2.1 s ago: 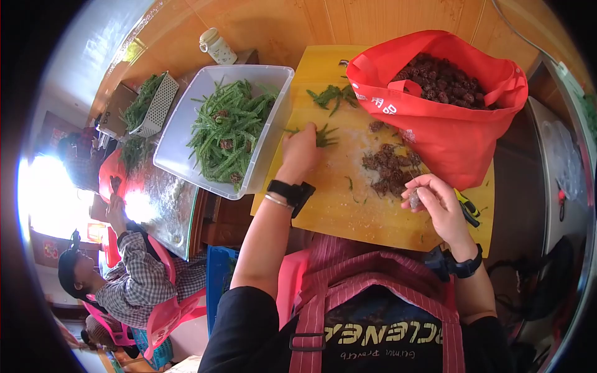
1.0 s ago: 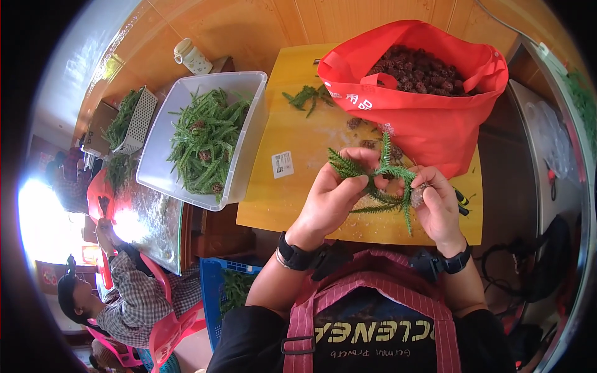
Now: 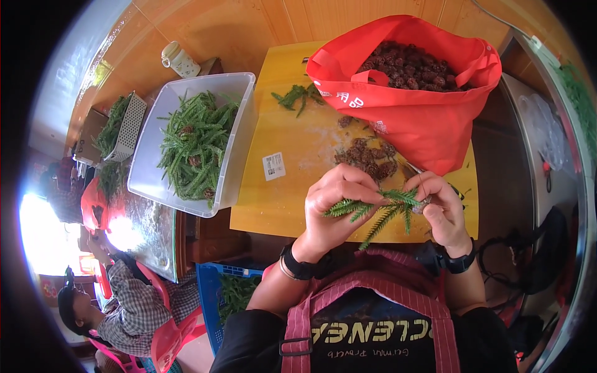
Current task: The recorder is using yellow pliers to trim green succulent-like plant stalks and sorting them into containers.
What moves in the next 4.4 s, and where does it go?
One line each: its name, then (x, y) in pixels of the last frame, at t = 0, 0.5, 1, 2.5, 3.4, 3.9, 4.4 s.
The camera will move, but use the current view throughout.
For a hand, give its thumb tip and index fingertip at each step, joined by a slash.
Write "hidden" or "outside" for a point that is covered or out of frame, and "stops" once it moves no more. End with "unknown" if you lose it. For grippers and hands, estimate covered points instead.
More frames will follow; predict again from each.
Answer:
green artificial pine sprig: (382, 203) (381, 189) (384, 191) (386, 190) (381, 192) (387, 209) (386, 217)
small frosted pine cone: (421, 205) (418, 224) (401, 201) (395, 198) hidden hidden hidden
left hand: (381, 202)/(374, 200) (372, 185)/(364, 182) (382, 193)/(376, 192) (388, 205)/(386, 191) (387, 192)/(376, 182) (387, 209)/(394, 195) (396, 219)/(394, 207)
right hand: (429, 209)/(417, 199) (416, 234)/(419, 208) (395, 209)/(419, 172) (402, 199)/(407, 172) (399, 197)/(410, 179) (411, 200)/(408, 163) (414, 202)/(410, 156)

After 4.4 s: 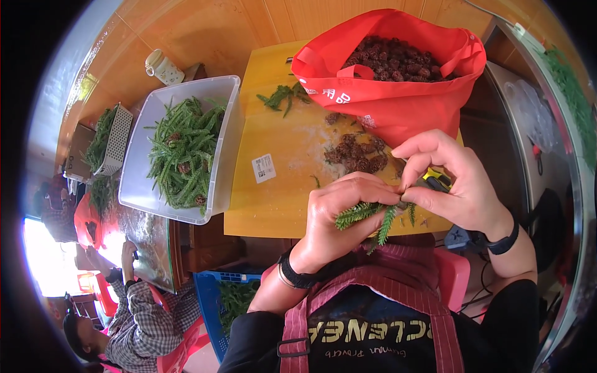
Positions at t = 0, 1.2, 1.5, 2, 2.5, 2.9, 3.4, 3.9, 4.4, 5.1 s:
green artificial pine sprig: (382, 210) (389, 201) (382, 210) (384, 228) (381, 233) (384, 194) (378, 199) (398, 230) (398, 231) (404, 230)
small frosted pine cone: hidden (390, 201) (379, 217) (376, 234) (375, 238) (378, 221) (381, 204) (401, 234) (402, 234) hidden
yellow and black pliers: (433, 175) (429, 175) (434, 177) (447, 210) (438, 213) (438, 196) (424, 172) (418, 172) stops
left hand: (393, 211)/(390, 199) (385, 201)/(373, 187) (377, 214)/(366, 194) (374, 226)/(368, 205) (376, 230)/(370, 209) (379, 198)/(382, 186) (372, 198)/(369, 188) (396, 228)/(395, 214) (399, 226)/(397, 210) (402, 229)/(401, 218)
right hand: (410, 192)/(402, 146) (433, 188)/(436, 170) (441, 187)/(445, 176) (450, 227)/(453, 220) (446, 227)/(454, 217) (447, 210)/(460, 205) (435, 189)/(441, 179) (416, 225)/(417, 201) (427, 209)/(421, 197) (428, 216)/(430, 204)

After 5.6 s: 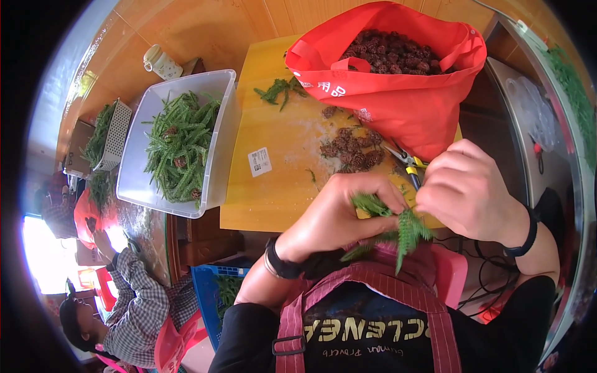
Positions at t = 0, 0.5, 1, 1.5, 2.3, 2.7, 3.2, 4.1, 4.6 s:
green artificial pine sprig: (398, 224) (396, 221) (391, 219) (393, 207) (393, 224) (398, 212) (395, 228) (385, 199) (383, 197)
small frosted pine cone: hidden (389, 230) (383, 226) (385, 228) (389, 231) (390, 232) (392, 234) (385, 206) hidden
yellow and black pliers: (412, 165) (412, 165) (412, 165) (412, 165) (412, 165) (412, 165) (412, 165) (417, 165) (419, 184)
left hand: (395, 224)/(398, 213) (397, 219)/(393, 205) (390, 221)/(387, 204) (390, 214)/(392, 201) (394, 224)/(390, 211) (390, 209)/(397, 203) (395, 227)/(391, 215) (386, 205)/(383, 184) (384, 203)/(388, 174)
right hand: (426, 207)/(432, 198) (421, 203)/(426, 191) (419, 212)/(421, 189) (422, 192)/(425, 180) (424, 201)/(427, 189) (425, 190)/(433, 194) (428, 206)/(435, 198) (421, 187)/(426, 159) (433, 208)/(418, 203)

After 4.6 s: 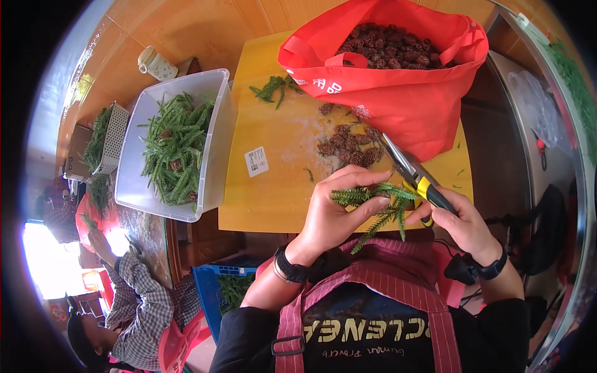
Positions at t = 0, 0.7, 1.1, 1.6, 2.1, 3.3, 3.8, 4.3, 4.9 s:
green artificial pine sprig: (382, 199) (381, 201) (368, 201) (364, 203) (364, 202) (359, 201) (352, 199) (351, 222) (341, 224)
yellow and black pliers: (420, 186) (415, 187) (427, 171) (433, 197) (435, 196) (433, 194) (435, 202) (437, 234) (441, 269)
left hand: (383, 205)/(387, 174) (380, 207)/(387, 180) (366, 206)/(367, 186) (364, 209)/(362, 188) (361, 210)/(363, 194) (361, 206)/(353, 192) (358, 201)/(349, 193) (357, 222)/(355, 216) (350, 237)/(340, 219)
right hand: (434, 210)/(419, 204) (423, 212)/(423, 215) (438, 202)/(435, 195) (446, 225)/(457, 217) (452, 221)/(465, 213) (448, 214)/(465, 212) (449, 226)/(471, 218) (460, 260)/(463, 247) (476, 272)/(478, 295)

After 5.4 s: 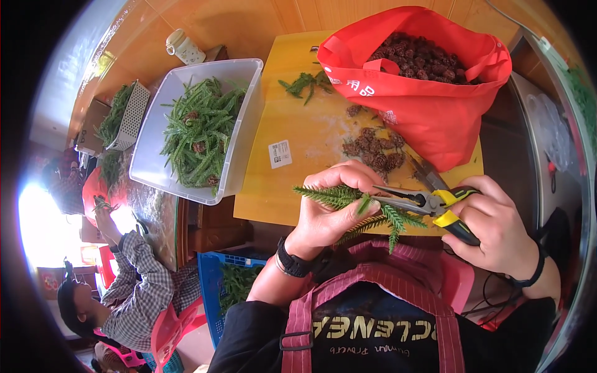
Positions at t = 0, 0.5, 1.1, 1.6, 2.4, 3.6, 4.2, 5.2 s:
green artificial pine sprig: (367, 205) (368, 201) (369, 199) (374, 198) (376, 199) (376, 206) (371, 195) (373, 187)
yellow and black pliers: (441, 207) (442, 207) (444, 202) (443, 207) (446, 211) (455, 198) stops
left hand: (378, 208)/(368, 193) (378, 199)/(371, 190) (379, 194)/(369, 184) (383, 192)/(373, 187) (383, 200)/(373, 187) (386, 209)/(373, 194) (391, 201)/(380, 192) (385, 194)/(382, 188)
right hand: (446, 239)/(460, 220) (450, 237)/(462, 221) (453, 231)/(464, 214) (448, 237)/(459, 225) (452, 243)/(468, 231) (464, 234)/(470, 213) (459, 232)/(474, 222) (456, 233)/(473, 222)

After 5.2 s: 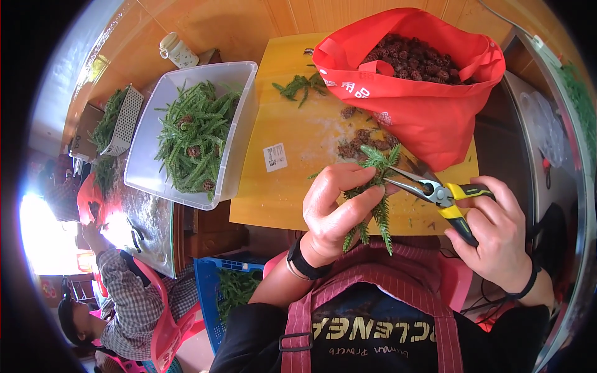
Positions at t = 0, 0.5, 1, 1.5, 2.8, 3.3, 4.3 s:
green artificial pine sprig: (371, 188) (373, 189) (375, 197) (367, 198) (373, 203) (379, 197) (377, 197)
yellow and black pliers: (449, 199) (444, 200) (447, 197) (457, 185) (453, 191) (454, 179) (448, 178)
left hand: (383, 194)/(380, 189) (381, 200)/(383, 189) (389, 195)/(383, 191) (392, 197)/(371, 194) (395, 207)/(371, 197) (395, 208)/(375, 186) (383, 203)/(373, 176)
right hand: (455, 231)/(471, 220) (451, 228)/(466, 219) (454, 223)/(466, 211) (466, 221)/(478, 202) (470, 209)/(481, 198) (471, 208)/(482, 189) (462, 210)/(474, 190)

